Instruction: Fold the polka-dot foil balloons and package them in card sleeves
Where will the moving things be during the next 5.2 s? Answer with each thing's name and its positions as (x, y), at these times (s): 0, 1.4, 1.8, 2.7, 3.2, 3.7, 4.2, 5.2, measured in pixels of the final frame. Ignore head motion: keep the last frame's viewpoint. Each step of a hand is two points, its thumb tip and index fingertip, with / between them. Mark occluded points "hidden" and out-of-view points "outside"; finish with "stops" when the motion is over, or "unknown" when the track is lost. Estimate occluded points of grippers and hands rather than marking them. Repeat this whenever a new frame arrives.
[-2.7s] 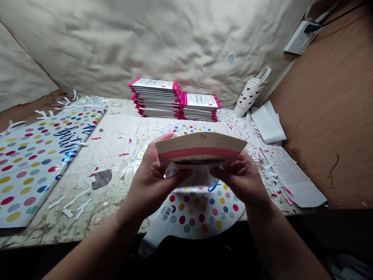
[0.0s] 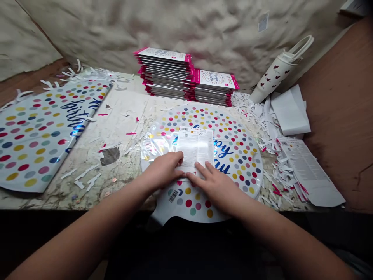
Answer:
pink and white card sleeve: (195, 152) (201, 162) (240, 167) (156, 49) (163, 52) stops
polka-dot foil balloon: (217, 156) (217, 156) (217, 156) (217, 156) (201, 155) (203, 154) (201, 159) (198, 159)
left hand: (184, 172)/(181, 166) (181, 165)/(181, 173) (196, 171)/(212, 149) (183, 75)/(191, 71) (192, 205)/(190, 209) (170, 196)/(188, 187) (163, 195)/(177, 195) (155, 188)/(173, 178)
right hand: (203, 184)/(189, 172) (202, 180)/(194, 181) (246, 172)/(252, 148) (227, 206)/(218, 191) (228, 207)/(218, 204) (221, 199)/(206, 192) (212, 220)/(211, 221) (254, 183)/(246, 169)

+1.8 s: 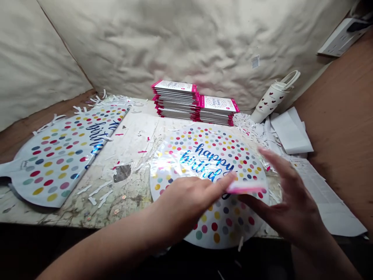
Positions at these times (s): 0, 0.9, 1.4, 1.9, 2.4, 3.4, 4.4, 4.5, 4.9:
pink and white card sleeve: (245, 187) (169, 83) (175, 85) stops
polka-dot foil balloon: (209, 170) (209, 170) (208, 174) (209, 173) (207, 177) (204, 176) (206, 182) (206, 182) (208, 185)
left hand: (204, 190)/(218, 170) (191, 103)/(198, 99) (199, 227)/(197, 231) (178, 216)/(195, 206) (171, 214)/(184, 214) (162, 207)/(180, 196) (177, 182)/(178, 164) (177, 182)/(179, 164) (184, 179)/(181, 162)
right hand: (250, 193)/(253, 170) (235, 229)/(225, 212) (235, 231)/(225, 227) (228, 220)/(213, 212) (219, 244)/(219, 245) (261, 205)/(252, 189) (236, 138)/(241, 135) (226, 143)/(230, 138) (257, 174)/(264, 165)

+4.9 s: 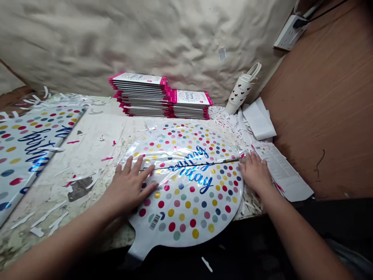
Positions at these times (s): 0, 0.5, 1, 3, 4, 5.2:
polka-dot foil balloon: (186, 183) (182, 178) (180, 164) (167, 194) (173, 195) (170, 194)
left hand: (159, 182)/(156, 164) (198, 184)/(187, 160) (159, 197)/(160, 195) unknown
right hand: (232, 164)/(237, 154) (218, 144)/(232, 132) (146, 176)/(124, 159) (194, 199)/(183, 194) (201, 165)/(192, 156) (203, 199)/(189, 193)

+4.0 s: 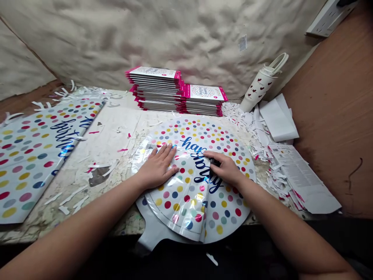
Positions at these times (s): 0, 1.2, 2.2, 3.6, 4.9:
polka-dot foil balloon: (182, 191) (180, 189) (168, 171) (193, 180) (205, 178)
pink and white card sleeve: (305, 178) (305, 178) (305, 178) (305, 178) (313, 175)
left hand: (178, 168)/(176, 149) (207, 177)/(212, 162) (185, 212)/(183, 183) (177, 193)/(176, 199) (204, 181)/(199, 175)
right hand: (212, 163)/(204, 153) (212, 198)/(199, 191) (194, 172)/(194, 157) (207, 185)/(204, 189) (285, 168)/(296, 159)

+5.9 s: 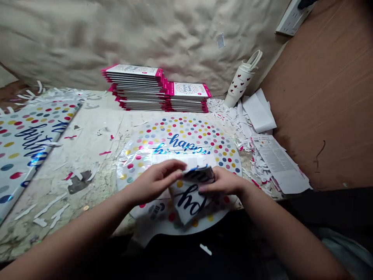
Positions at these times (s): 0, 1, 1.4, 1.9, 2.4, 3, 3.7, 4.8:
polka-dot foil balloon: (192, 194) (208, 176) (204, 173) (197, 176) (183, 142) (177, 150) hidden hidden
pink and white card sleeve: (186, 161) (171, 210) (170, 210) (173, 207) (187, 147) (184, 144) (191, 196) (186, 167)
left hand: (178, 178)/(184, 174) (192, 180)/(191, 181) (194, 184)/(191, 183) (189, 177)/(190, 176) (169, 163)/(145, 124) (175, 170)/(144, 127) (178, 185)/(174, 208) (172, 193)/(174, 184)
right hand: (207, 192)/(198, 184) (211, 178)/(209, 174) (200, 161)/(203, 163) (196, 169)/(196, 163) (197, 162)/(196, 146) (183, 171)/(185, 148) (181, 179)/(175, 180) (195, 181)/(182, 163)

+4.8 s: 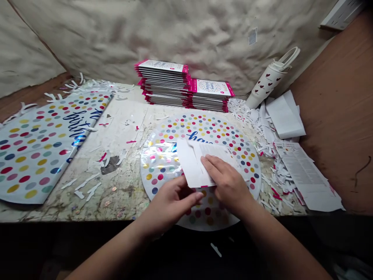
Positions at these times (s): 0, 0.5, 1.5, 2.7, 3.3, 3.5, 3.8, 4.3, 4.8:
pink and white card sleeve: (209, 163) (187, 183) (186, 158) (188, 160) (233, 140) (222, 133) (159, 58) (164, 64) (164, 64)
left hand: (195, 187)/(197, 179) (174, 199)/(191, 189) (182, 178)/(175, 173) (181, 180)/(181, 189) (190, 174)/(193, 147) (180, 141)/(189, 133) (159, 67)/(164, 65) (202, 226)/(201, 225) (204, 219)/(202, 217)
right hand: (216, 179)/(205, 160) (212, 204)/(198, 187) (195, 185)/(188, 174) (190, 182)/(183, 179) (244, 150)/(240, 139) (261, 133)/(252, 121) (254, 159)/(251, 152) (235, 215)/(219, 207) (261, 218)/(260, 205)

